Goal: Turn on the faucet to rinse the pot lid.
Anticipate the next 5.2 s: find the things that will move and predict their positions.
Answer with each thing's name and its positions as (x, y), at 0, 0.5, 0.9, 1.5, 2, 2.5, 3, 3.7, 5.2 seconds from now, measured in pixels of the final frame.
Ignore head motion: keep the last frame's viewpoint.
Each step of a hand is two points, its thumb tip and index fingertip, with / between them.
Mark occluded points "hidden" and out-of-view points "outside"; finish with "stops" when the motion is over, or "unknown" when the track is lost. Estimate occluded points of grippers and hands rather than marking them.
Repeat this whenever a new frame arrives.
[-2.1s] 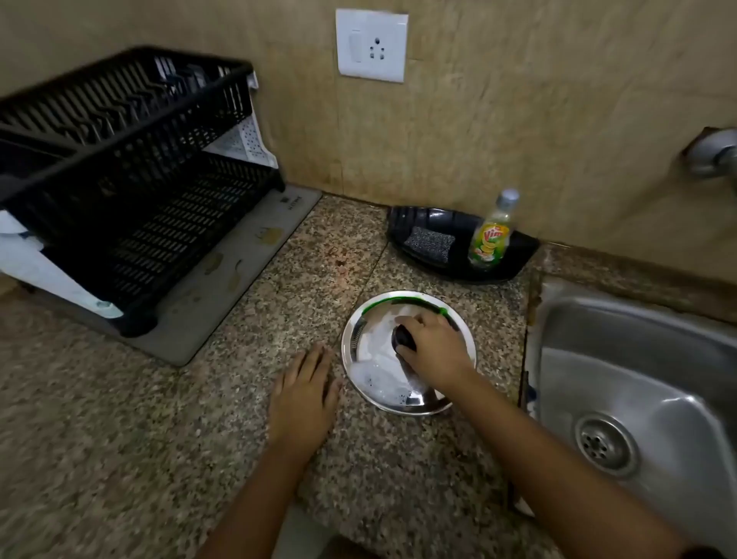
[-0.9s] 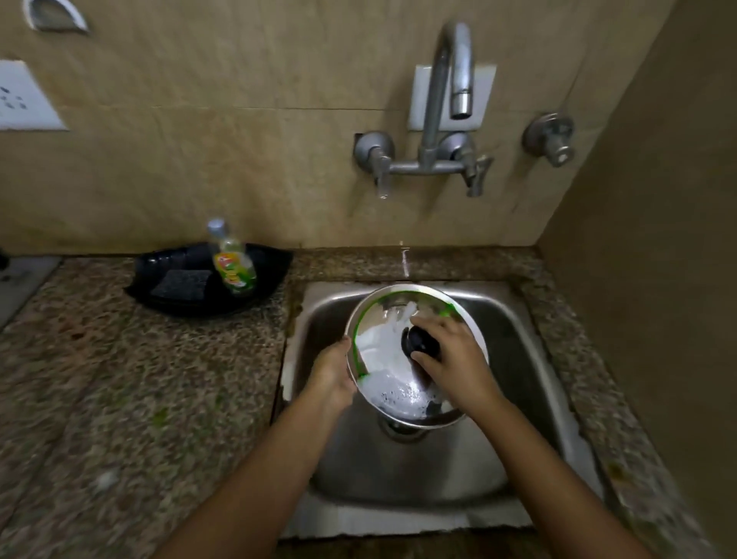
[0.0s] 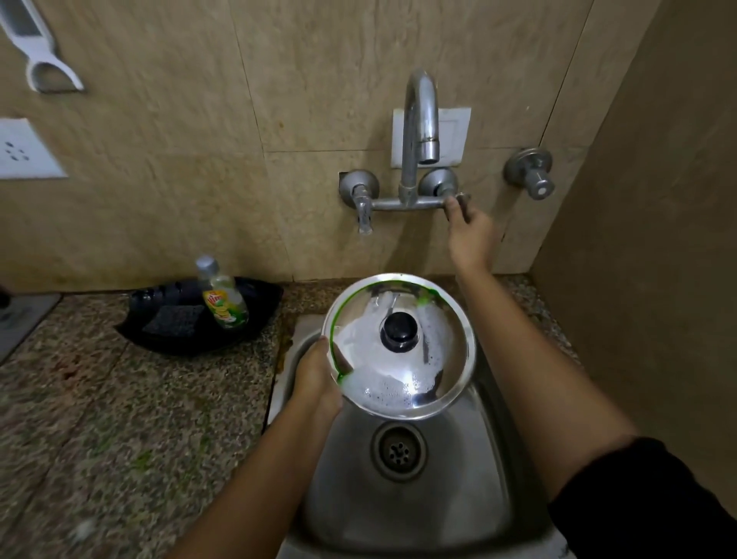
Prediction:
steel pot lid with black knob: (398, 346) (399, 345) (396, 342) (398, 332) (422, 331) (429, 347) (417, 325) (414, 330) (402, 337)
left hand: (331, 333)/(349, 330) (330, 332)/(348, 332) (331, 335)/(348, 338) (344, 332)/(356, 327) (365, 331)/(383, 332) (364, 328)/(387, 331) (349, 299)/(366, 307) (352, 312)/(373, 318) (344, 310)/(360, 311)
right hand: (452, 196)/(441, 218) (462, 199)/(443, 226) (439, 256)/(445, 240) (401, 351)/(411, 306) (398, 373)/(391, 338) (373, 356)/(370, 315) (410, 374)/(390, 336) (367, 360)/(362, 320) (435, 319)/(435, 295)

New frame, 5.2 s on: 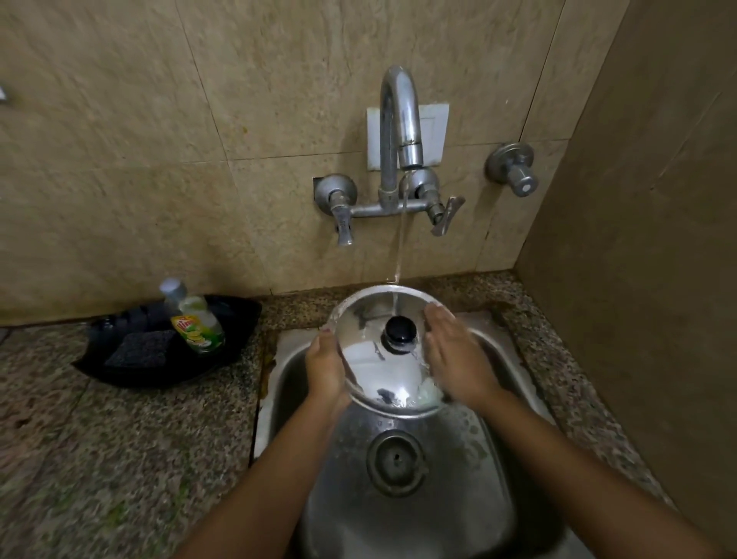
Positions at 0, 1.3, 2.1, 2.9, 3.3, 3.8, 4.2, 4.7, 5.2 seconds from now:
steel pot lid with black knob: (393, 350) (397, 399) (401, 372) (400, 364) (397, 366) (417, 381) (404, 365) (400, 361) (424, 377)
left hand: (329, 326)/(346, 325) (333, 365)/(352, 372) (338, 345)/(359, 352) (331, 335)/(352, 347) (327, 339)/(348, 350) (352, 330)/(372, 351) (364, 330)/(368, 333) (369, 337)/(371, 331) (389, 354)/(396, 337)
right hand: (426, 329)/(424, 302) (439, 356)/(433, 360) (425, 353)/(439, 315) (417, 384)/(415, 339) (401, 397)/(389, 353) (374, 284)/(388, 306) (392, 262)/(404, 299) (400, 259)/(411, 298) (355, 287)/(374, 311)

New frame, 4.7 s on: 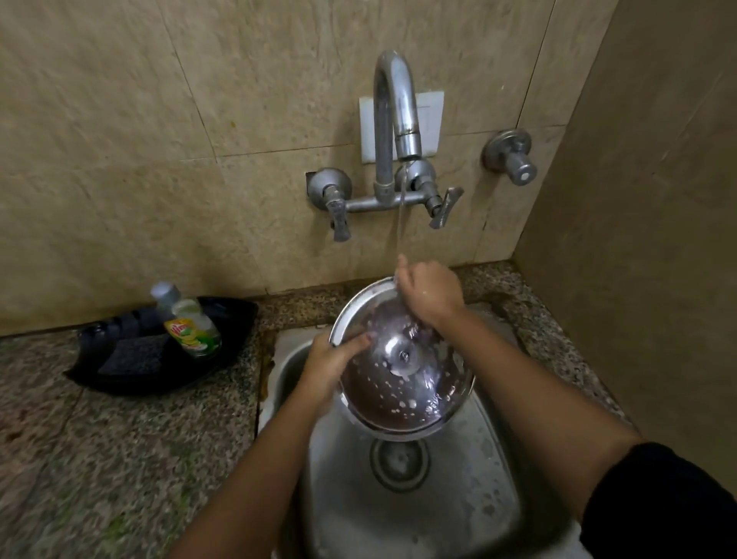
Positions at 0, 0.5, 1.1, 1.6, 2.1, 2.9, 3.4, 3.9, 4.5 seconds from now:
steel pot lid with black knob: (403, 358) (428, 374) (428, 367) (417, 367) (421, 357) (412, 344) (401, 354) (407, 364) (412, 362)
left hand: (371, 335)/(372, 329) (392, 352)/(398, 334) (357, 321)/(382, 332) (347, 329)/(372, 340) (349, 324)/(374, 337) (342, 313)/(363, 324) (361, 323)/(361, 317) (364, 328)/(366, 324) (377, 316)/(377, 315)
right hand: (399, 254)/(411, 294) (354, 284)/(374, 308) (419, 287)/(425, 288) (396, 313)/(412, 275) (389, 312)/(403, 271) (402, 348)/(398, 301) (425, 262)/(417, 263) (424, 261)/(426, 295) (428, 251)/(440, 281)

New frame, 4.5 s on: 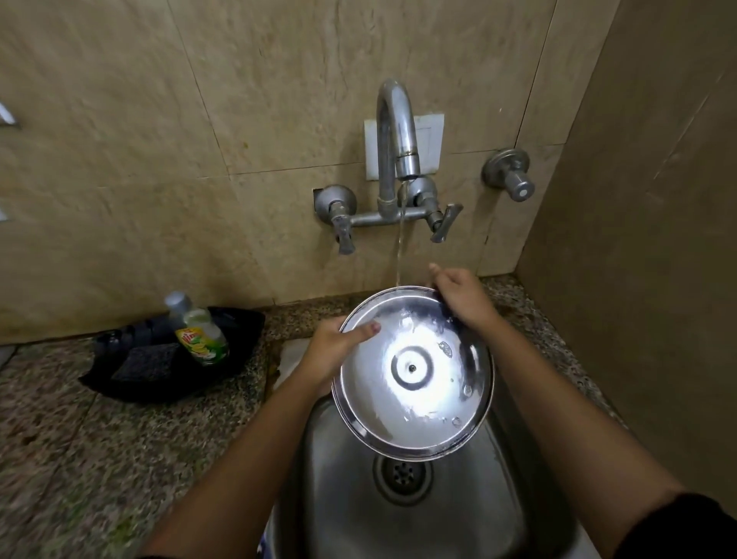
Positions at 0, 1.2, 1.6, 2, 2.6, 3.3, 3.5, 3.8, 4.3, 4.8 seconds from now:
steel pot lid with black knob: (412, 372) (405, 368) (402, 373) (395, 383) (370, 369) (401, 394) (398, 387) (407, 388) (407, 386) (399, 364)
left hand: (379, 327)/(379, 326) (368, 322)/(374, 323) (372, 323)/(376, 320) (379, 327)/(382, 324) (319, 340)/(325, 338) (341, 359)/(356, 366) (339, 348)/(355, 356) (357, 339)/(370, 353) (378, 326)/(377, 347) (352, 327)/(361, 342)
right hand: (429, 264)/(440, 293) (408, 283)/(402, 283) (398, 293)/(395, 292) (377, 309)/(374, 309) (450, 371)/(440, 330) (439, 359)/(437, 357) (443, 339)/(432, 339) (386, 326)/(374, 302) (364, 311)/(381, 324) (393, 277)/(402, 302)

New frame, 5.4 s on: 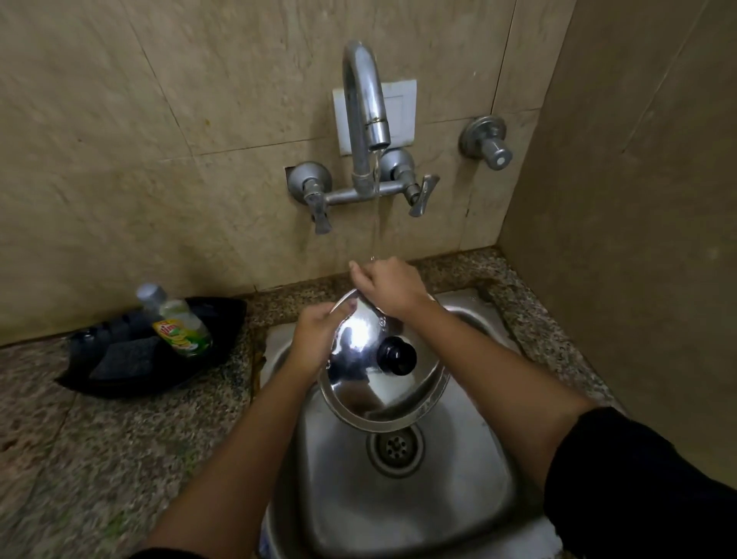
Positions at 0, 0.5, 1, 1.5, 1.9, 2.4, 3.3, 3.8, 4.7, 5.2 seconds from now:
steel pot lid with black knob: (385, 358) (381, 343) (387, 353) (351, 313) (383, 297) (407, 339) (353, 315) (375, 324) (374, 335) (365, 335)
left hand: (354, 301)/(352, 321) (327, 306)/(334, 319) (325, 298)/(340, 320) (270, 314)/(293, 320) (315, 301)/(346, 315) (330, 307)/(365, 321) (282, 298)/(302, 303) (284, 308)/(322, 311) (345, 266)/(348, 280) (318, 277)/(318, 295)
right hand: (353, 260)/(369, 286) (384, 247)/(393, 282) (340, 295)/(340, 284) (426, 303)/(408, 303) (447, 309)/(440, 266) (430, 297)/(436, 292) (402, 326)/(407, 263) (407, 315)/(408, 307) (392, 263)/(395, 271) (385, 262)/(383, 265)

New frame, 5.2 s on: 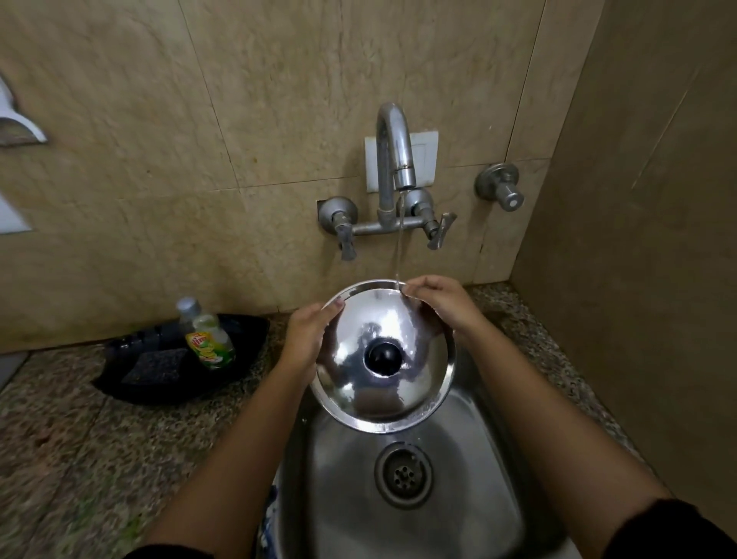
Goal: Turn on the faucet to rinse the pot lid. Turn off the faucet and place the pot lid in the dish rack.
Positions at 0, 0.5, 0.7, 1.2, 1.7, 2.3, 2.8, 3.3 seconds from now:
steel pot lid with black knob: (382, 356) (383, 338) (382, 344) (385, 341) (344, 337) outside outside outside
left hand: (342, 299)/(341, 316) (326, 290)/(323, 316) (321, 299)/(321, 322) (302, 341)/(315, 336) (259, 345)/(264, 327) outside outside outside
right hand: (404, 289)/(402, 292) (429, 229)/(434, 222) (432, 250)/(437, 234) (442, 318)/(433, 316) (407, 306)/(402, 310) outside outside outside

